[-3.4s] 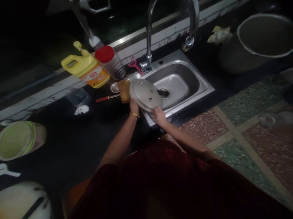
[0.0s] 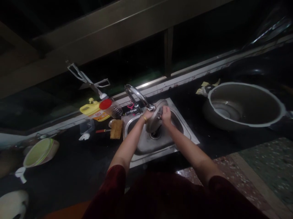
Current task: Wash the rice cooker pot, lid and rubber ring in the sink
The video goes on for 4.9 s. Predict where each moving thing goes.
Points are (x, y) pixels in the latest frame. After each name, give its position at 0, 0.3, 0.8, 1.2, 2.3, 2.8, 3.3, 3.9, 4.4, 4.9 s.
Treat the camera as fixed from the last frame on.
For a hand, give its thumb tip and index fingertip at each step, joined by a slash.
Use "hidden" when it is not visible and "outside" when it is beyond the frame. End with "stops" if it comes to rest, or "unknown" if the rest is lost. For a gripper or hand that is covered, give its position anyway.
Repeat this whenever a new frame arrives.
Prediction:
round metal cooker lid with black handle: (156, 117) (156, 115) (153, 119) (152, 121) (139, 128) (144, 131) (146, 132) (149, 133) (150, 135) (150, 136)
left hand: (160, 107)/(158, 108) (154, 111)/(155, 113) (147, 115)/(147, 120) (145, 120)/(144, 126) (126, 122)/(127, 127) (134, 129)/(133, 131) (156, 108)/(155, 109) (149, 125)/(148, 122) (153, 138)/(148, 132) (156, 139)/(149, 132)
right hand: (164, 105)/(162, 107) (156, 113)/(154, 112) (155, 109)/(152, 104) (159, 104)/(155, 104) (151, 108)/(149, 111) (151, 113)/(150, 115) unknown

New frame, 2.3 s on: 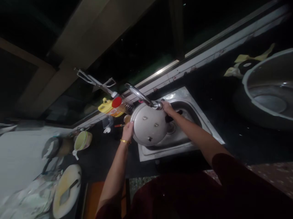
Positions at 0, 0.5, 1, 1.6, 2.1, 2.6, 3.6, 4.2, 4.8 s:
round metal cooker lid with black handle: (149, 124) (155, 127) (157, 128) (161, 128) stops
left hand: (134, 121)/(136, 125) (144, 125)/(144, 127) (163, 104)/(163, 106) (160, 121)/(158, 117) (166, 133)/(161, 126) (169, 134)/(162, 126) stops

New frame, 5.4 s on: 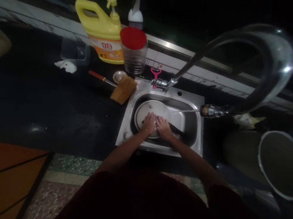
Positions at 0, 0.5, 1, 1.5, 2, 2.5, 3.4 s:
left hand: (154, 126)/(155, 115) (156, 120)/(157, 113) (153, 119)/(151, 116) (149, 114)/(148, 111) (149, 104)/(152, 104) (145, 106)/(145, 106) (146, 104)/(149, 105)
right hand: (158, 121)/(157, 114) (156, 120)/(156, 110) (160, 114)/(161, 108) stops

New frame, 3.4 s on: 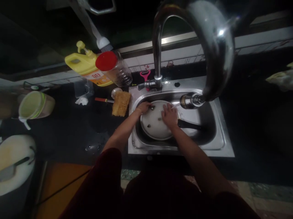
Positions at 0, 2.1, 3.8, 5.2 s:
round metal cooker lid with black handle: (158, 120) (174, 118) (164, 121) (166, 119)
left hand: (150, 106)/(154, 106) (174, 121)/(178, 115) (177, 109)/(176, 97) (172, 116)/(170, 113)
right hand: (163, 112)/(164, 105) (192, 112)/(187, 115) (172, 104)/(173, 107) (172, 109)/(170, 103)

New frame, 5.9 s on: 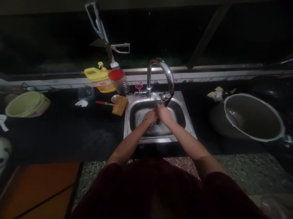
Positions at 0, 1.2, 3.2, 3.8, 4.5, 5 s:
round metal cooker lid with black handle: (155, 116) (148, 116) (150, 115) (150, 116) (148, 121) (148, 119)
left hand: (157, 113)/(156, 112) (152, 109)/(151, 110) (154, 112)/(154, 111) unknown
right hand: (158, 108)/(156, 106) (157, 113)/(156, 113) (156, 107)/(157, 107) (157, 107)/(157, 106) (155, 111)/(154, 109) (154, 109)/(154, 108)

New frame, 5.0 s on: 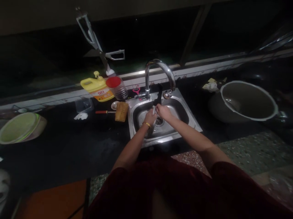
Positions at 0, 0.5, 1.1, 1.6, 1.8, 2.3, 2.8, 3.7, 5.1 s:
round metal cooker lid with black handle: (153, 120) (152, 120) (152, 122) (151, 121) (151, 121) (151, 121) (149, 121) (158, 118) (158, 117)
left hand: (154, 114)/(155, 112) (154, 112)/(154, 111) (153, 114)/(154, 112) (153, 112)/(154, 111) (152, 113)/(153, 112) (153, 113)/(154, 112) (153, 112)/(154, 111) (161, 111)/(161, 110) (157, 110)/(158, 110)
right hand: (157, 109)/(157, 108) (160, 107)/(160, 105) (156, 108)/(155, 107) (155, 107)/(154, 106) (156, 109)/(154, 107) (155, 108)/(154, 108) (154, 108)/(153, 109) (164, 109)/(161, 108) (165, 108)/(162, 110)

